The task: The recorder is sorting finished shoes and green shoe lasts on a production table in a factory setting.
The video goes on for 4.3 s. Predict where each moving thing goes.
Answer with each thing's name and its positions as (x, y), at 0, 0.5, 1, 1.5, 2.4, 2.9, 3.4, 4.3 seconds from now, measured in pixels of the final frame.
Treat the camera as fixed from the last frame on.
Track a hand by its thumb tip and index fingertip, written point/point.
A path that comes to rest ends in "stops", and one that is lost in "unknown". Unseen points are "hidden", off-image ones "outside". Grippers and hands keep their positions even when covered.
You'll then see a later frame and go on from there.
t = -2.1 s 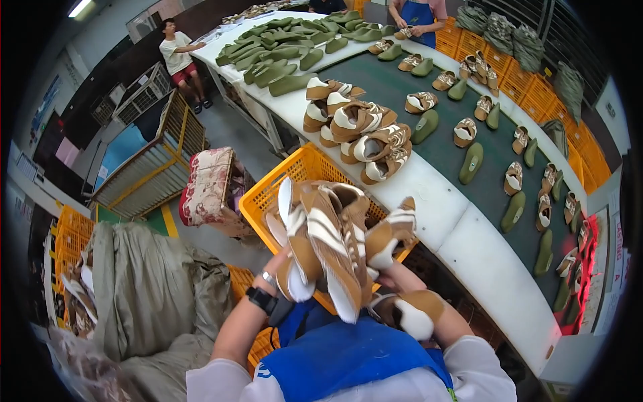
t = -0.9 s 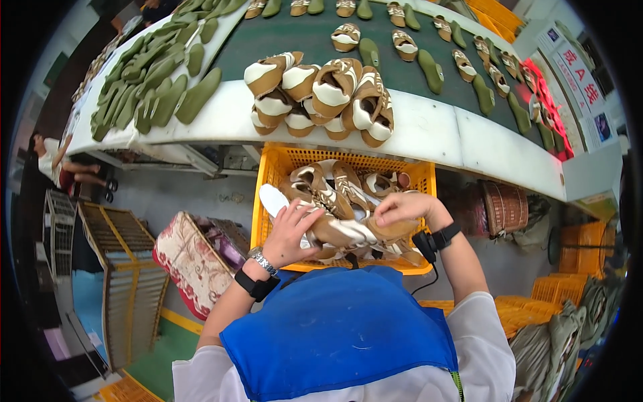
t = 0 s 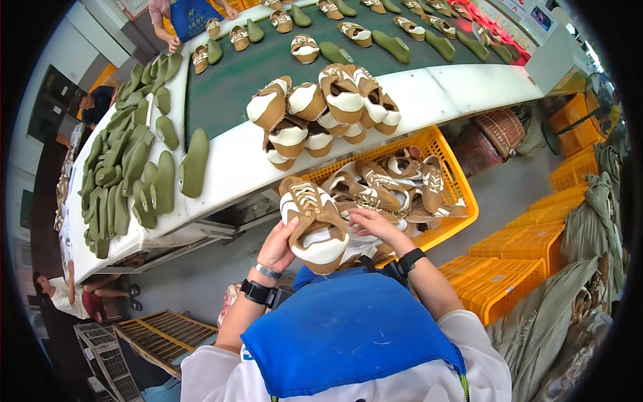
brown and white shoe: (313, 223) (226, 177) (186, 172) (157, 190) (161, 133) (165, 139) (133, 143) (196, 113)
brown and white shoe: hidden (339, 233) (243, 150) (238, 143) (158, 131) (204, 102) (209, 106) (223, 79)
left hand: (296, 219)/(305, 211) (218, 183)/(222, 171) (172, 176)/(181, 169) (144, 192)/(155, 186) (157, 129)/(165, 130) (150, 133)/(151, 131) (125, 147)/(134, 132) (188, 106)/(185, 102)
right hand: (352, 217)/(348, 213) (343, 225)/(344, 220) (245, 157)/(257, 137) (254, 166)/(256, 156) (171, 174)/(169, 167) (225, 104)/(215, 97) (226, 107)/(219, 101) (213, 102)/(217, 95)

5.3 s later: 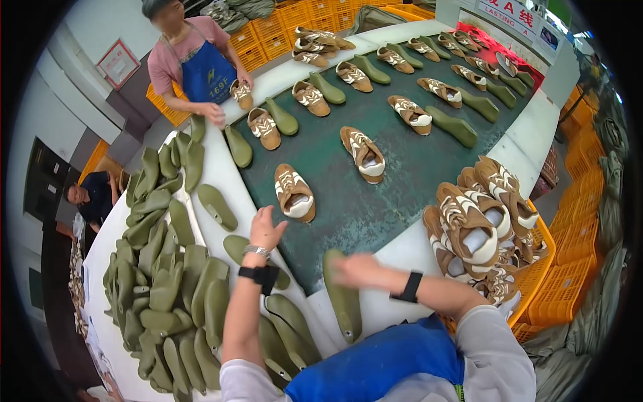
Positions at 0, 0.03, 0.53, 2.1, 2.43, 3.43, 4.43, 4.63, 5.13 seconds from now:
green shoe last: (343, 296) (344, 294) (346, 283) (432, 137) stops
green shoe last: (253, 259) (253, 259) (251, 260) (354, 183) stops
brown and white shoe: hidden hidden hidden hidden hidden (554, 296) outside outside (423, 314)
brown and white shoe: hidden hidden hidden hidden hidden hidden (433, 320) (416, 309) (435, 281)
left hand: (284, 225)/(272, 208) (281, 232)/(269, 215) (266, 262)/(242, 250) (366, 293)/(369, 263) (407, 346)/(424, 325) (456, 322)/(470, 302) (311, 327)/(322, 312) (305, 321)/(328, 321) (366, 300)/(357, 287)
right hand: (340, 281)/(338, 268) (340, 296)/(338, 280) (371, 315)/(360, 295) (517, 171)/(505, 154) (485, 322)/(483, 321) (499, 297)/(495, 294) (450, 335)/(455, 322) (423, 329)/(420, 324) (420, 309)/(413, 302)

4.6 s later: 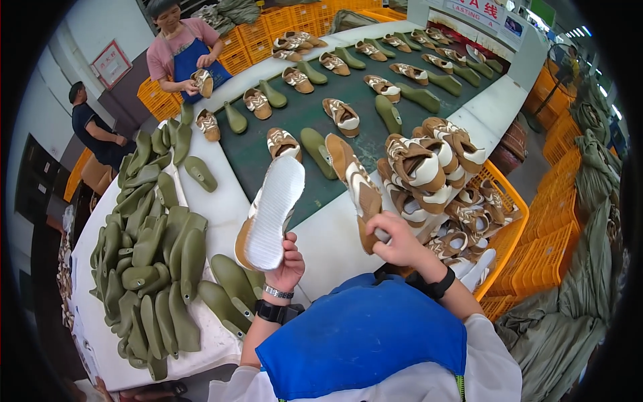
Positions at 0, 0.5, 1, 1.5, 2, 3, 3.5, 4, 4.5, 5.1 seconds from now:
brown and white shoe: (271, 213) (344, 227) (347, 219) stops
brown and white shoe: (356, 191) (370, 205) (377, 202) stops
brown and white shoe: hidden (488, 267) (473, 273) (508, 227) (473, 214) (469, 193) (313, 192) (293, 206) (279, 220) (206, 221)
brown and white shoe: hidden (463, 267) (463, 267) (463, 267) (463, 267) (463, 267) (452, 275) (463, 262) (427, 266) (254, 203)
left hand: (269, 237)/(288, 234) (333, 245)/(324, 236) (314, 236)/(308, 234) (456, 223)/(450, 211) (431, 233)/(432, 227) (430, 231)/(422, 217) (294, 217)/(289, 205) (243, 241)/(243, 227) (285, 259)/(280, 247) (245, 263)/(236, 258)
right hand: (379, 241)/(374, 232) (384, 247)/(376, 240) (473, 277)/(479, 278) (501, 234)/(505, 230) (517, 201)/(517, 191) (481, 236)/(479, 235) (462, 264)/(460, 260) (472, 265)/(473, 256) (465, 287)/(452, 267) (264, 247)/(234, 226)

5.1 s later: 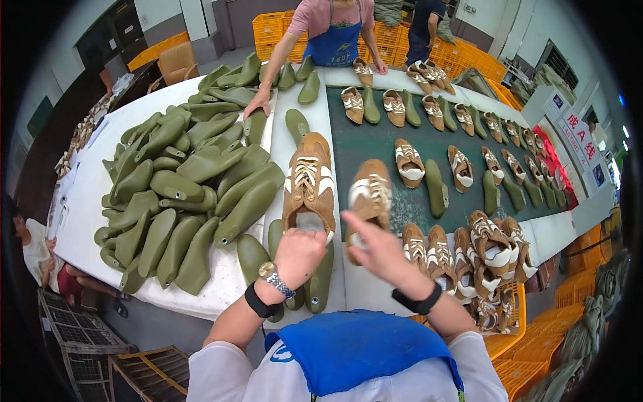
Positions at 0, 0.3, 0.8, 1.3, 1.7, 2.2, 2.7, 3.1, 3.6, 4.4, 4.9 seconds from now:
brown and white shoe: (309, 189) (306, 187) (330, 210) (345, 255) (338, 246) (270, 99) (262, 109) (262, 109) (262, 109) hidden hidden
brown and white shoe: (369, 204) (350, 182) (375, 205) (383, 251) (378, 256) (313, 119) (285, 121) (285, 121) (285, 121) hidden hidden
green shoe last: (297, 126) (297, 126) (297, 126) (297, 126) (297, 126) (297, 126) (297, 126) (362, 168) (379, 173) (410, 184) (410, 184)
left hand: (322, 251)/(319, 242) (329, 248)/(328, 233) (343, 266)/(349, 257) (333, 268)/(336, 261) (356, 293)/(360, 280) (286, 126)/(297, 118) (258, 207)/(262, 187) (273, 290)/(265, 272) (262, 282)/(260, 278) (267, 272)/(267, 269) (273, 264)/(274, 261)
right hand: (356, 249)/(348, 215) (346, 239)/(332, 210) (366, 262)/(367, 248) (375, 292)/(372, 270) (400, 301)/(401, 289) (379, 316)/(374, 308) (357, 284)/(350, 279) (366, 190)/(365, 181) (389, 189)/(382, 176) (295, 293)/(295, 270) (377, 282)/(382, 269)

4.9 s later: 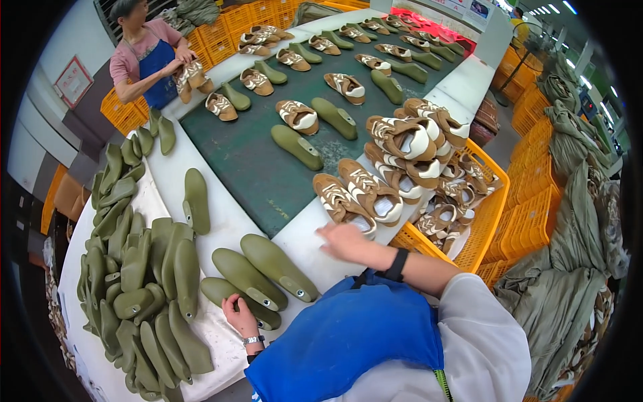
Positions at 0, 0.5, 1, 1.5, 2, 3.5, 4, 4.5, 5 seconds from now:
brown and white shoe: (342, 204) (296, 196) (258, 132) stops
brown and white shoe: hidden hidden hidden hidden hidden (477, 227) (419, 244) (424, 238) (424, 239)
left hand: (240, 301)/(239, 298) (244, 299)/(242, 296) (245, 305)/(244, 302) (241, 290)/(232, 281) (259, 278)/(250, 265) (463, 224)/(447, 214) (416, 244)/(406, 241) (420, 237)/(410, 236) (419, 239)/(411, 235)
right hand: (326, 251)/(322, 237) (320, 226)/(317, 214) (275, 172)/(264, 158) (284, 289)/(267, 265) (424, 251)/(424, 253) (477, 234)/(474, 242) (459, 202)/(458, 195) (457, 212)/(458, 204) (458, 200)/(462, 194)

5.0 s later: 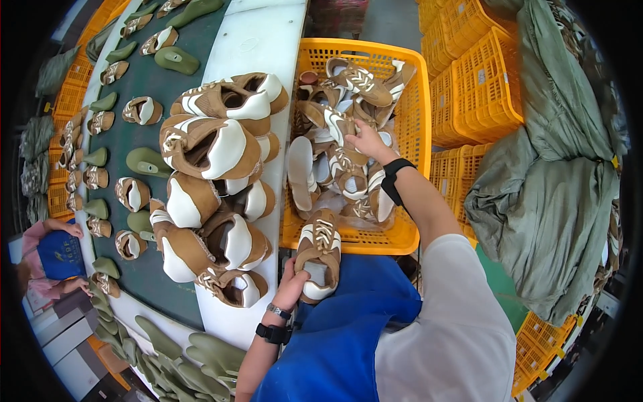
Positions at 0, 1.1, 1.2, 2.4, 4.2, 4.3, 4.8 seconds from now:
brown and white shoe: (318, 255) (321, 244) (325, 242) (317, 252) (312, 247) (311, 246) (311, 195)
brown and white shoe: hidden (387, 142) (393, 141) (335, 141) hidden hidden hidden
brown and white shoe: hidden hidden hidden hidden (380, 106) (377, 108) (377, 201)
left hand: (307, 273)/(302, 256) (306, 265)/(294, 233) (309, 265)/(300, 234) (303, 270)/(303, 247) (304, 266)/(303, 247) (305, 266)/(304, 246) (313, 271)/(309, 240)
right hand: (350, 138)/(353, 122) (386, 178)/(385, 168) (384, 177)/(385, 165) (354, 162)/(351, 155) (377, 122)/(376, 127) (379, 126)/(378, 131) (337, 272)/(324, 248)

